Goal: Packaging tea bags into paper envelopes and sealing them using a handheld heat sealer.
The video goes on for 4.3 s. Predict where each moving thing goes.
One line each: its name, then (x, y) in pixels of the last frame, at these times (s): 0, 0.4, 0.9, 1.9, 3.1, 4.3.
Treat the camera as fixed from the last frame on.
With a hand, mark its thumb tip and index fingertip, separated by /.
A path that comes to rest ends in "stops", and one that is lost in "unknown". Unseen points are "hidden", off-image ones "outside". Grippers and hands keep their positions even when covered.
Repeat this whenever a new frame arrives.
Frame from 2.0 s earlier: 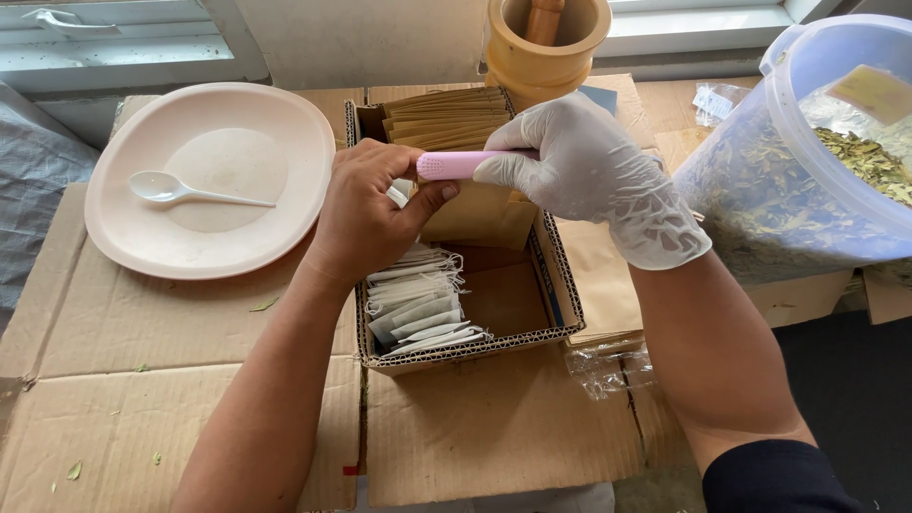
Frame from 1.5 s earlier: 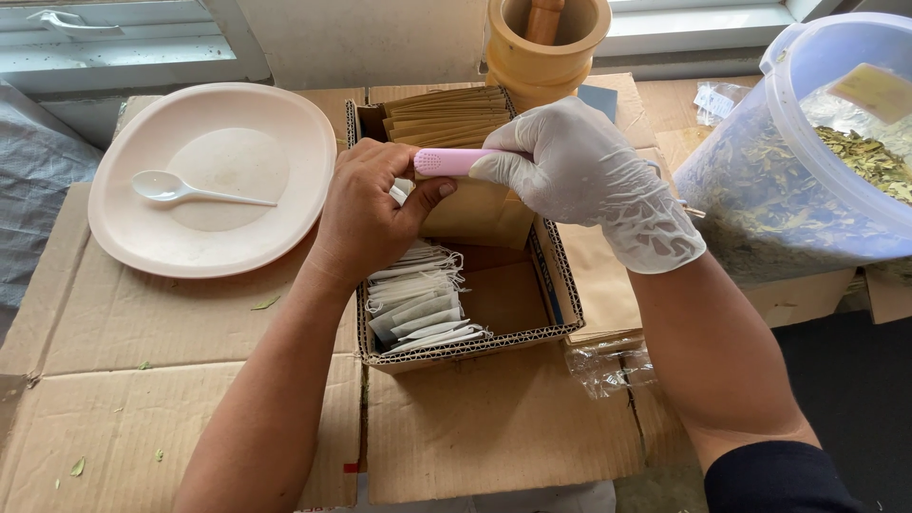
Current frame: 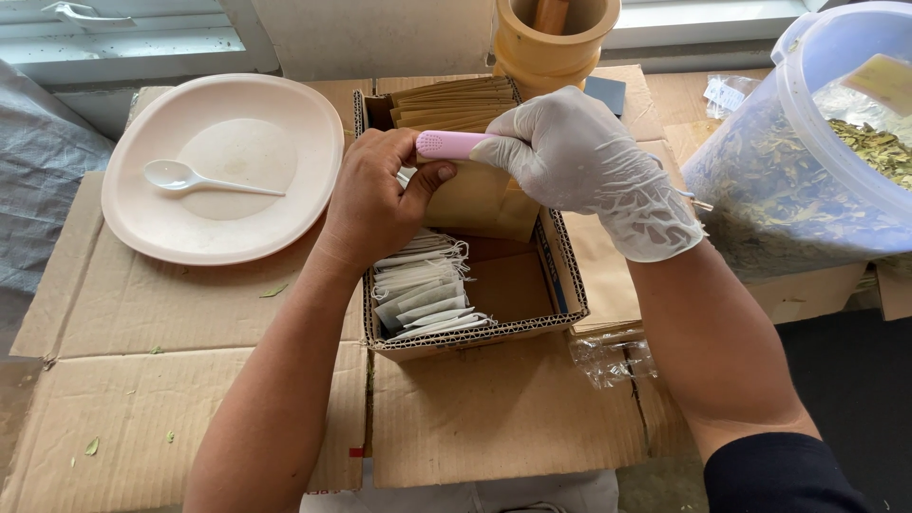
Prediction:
pink handheld heat sealer: (469, 145) (468, 145) (468, 146) (452, 160) (484, 150) (499, 147)
left hand: (450, 164)/(439, 157) (450, 163)/(435, 160) (451, 166)/(436, 158) (470, 184)/(430, 157) (465, 203)/(442, 126) (459, 180)/(423, 115)
right hand: (475, 148)/(528, 169) (471, 148)/(526, 171) (473, 149)/(531, 169) (470, 156)/(481, 173) (490, 155)/(506, 168) (508, 152)/(513, 158)

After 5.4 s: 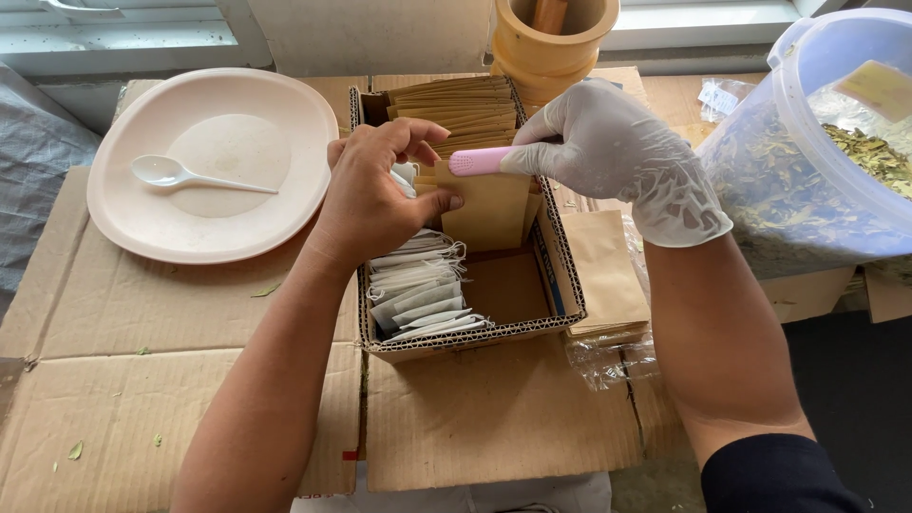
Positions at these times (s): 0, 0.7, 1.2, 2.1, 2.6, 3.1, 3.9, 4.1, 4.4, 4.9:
pink handheld heat sealer: (499, 160) (499, 155) (497, 153) (493, 154) (491, 154) (491, 152) (496, 161) (506, 148) (511, 139) (568, 134)
left hand: (460, 203)/(444, 146) (461, 197)/(447, 147) (461, 196)/(447, 149) (461, 196)/(448, 153) (460, 196)/(447, 154) (461, 193)/(446, 153) (460, 206)/(447, 153) (462, 209)/(450, 150) (464, 198)/(444, 143) (506, 169)/(506, 115)
right hand: (506, 160)/(519, 170) (503, 157)/(528, 173) (504, 157)/(514, 159) (497, 159)/(505, 156) (496, 159)/(499, 156) (498, 160)/(503, 158) (504, 170)/(522, 167) (511, 157)/(518, 149) (519, 151)/(520, 137) (572, 151)/(574, 136)

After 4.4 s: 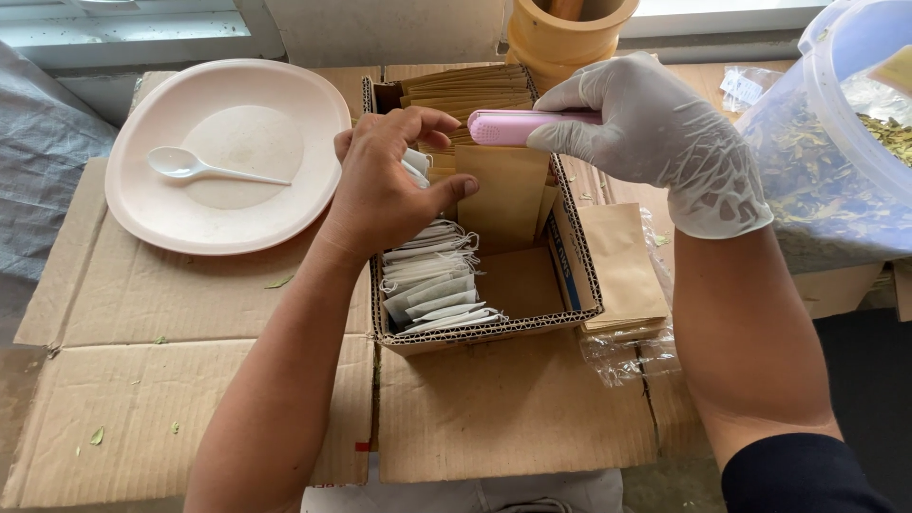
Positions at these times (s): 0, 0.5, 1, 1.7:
pink handheld heat sealer: (524, 128) (584, 123) (651, 149) (633, 163)
left hand: (476, 189)/(456, 132) (520, 159)/(520, 103) (678, 174)/(649, 125) (698, 196)/(616, 182)
right hand: (533, 140)/(534, 127) (588, 140)/(590, 125) (646, 166)/(646, 143) (607, 178)/(660, 180)

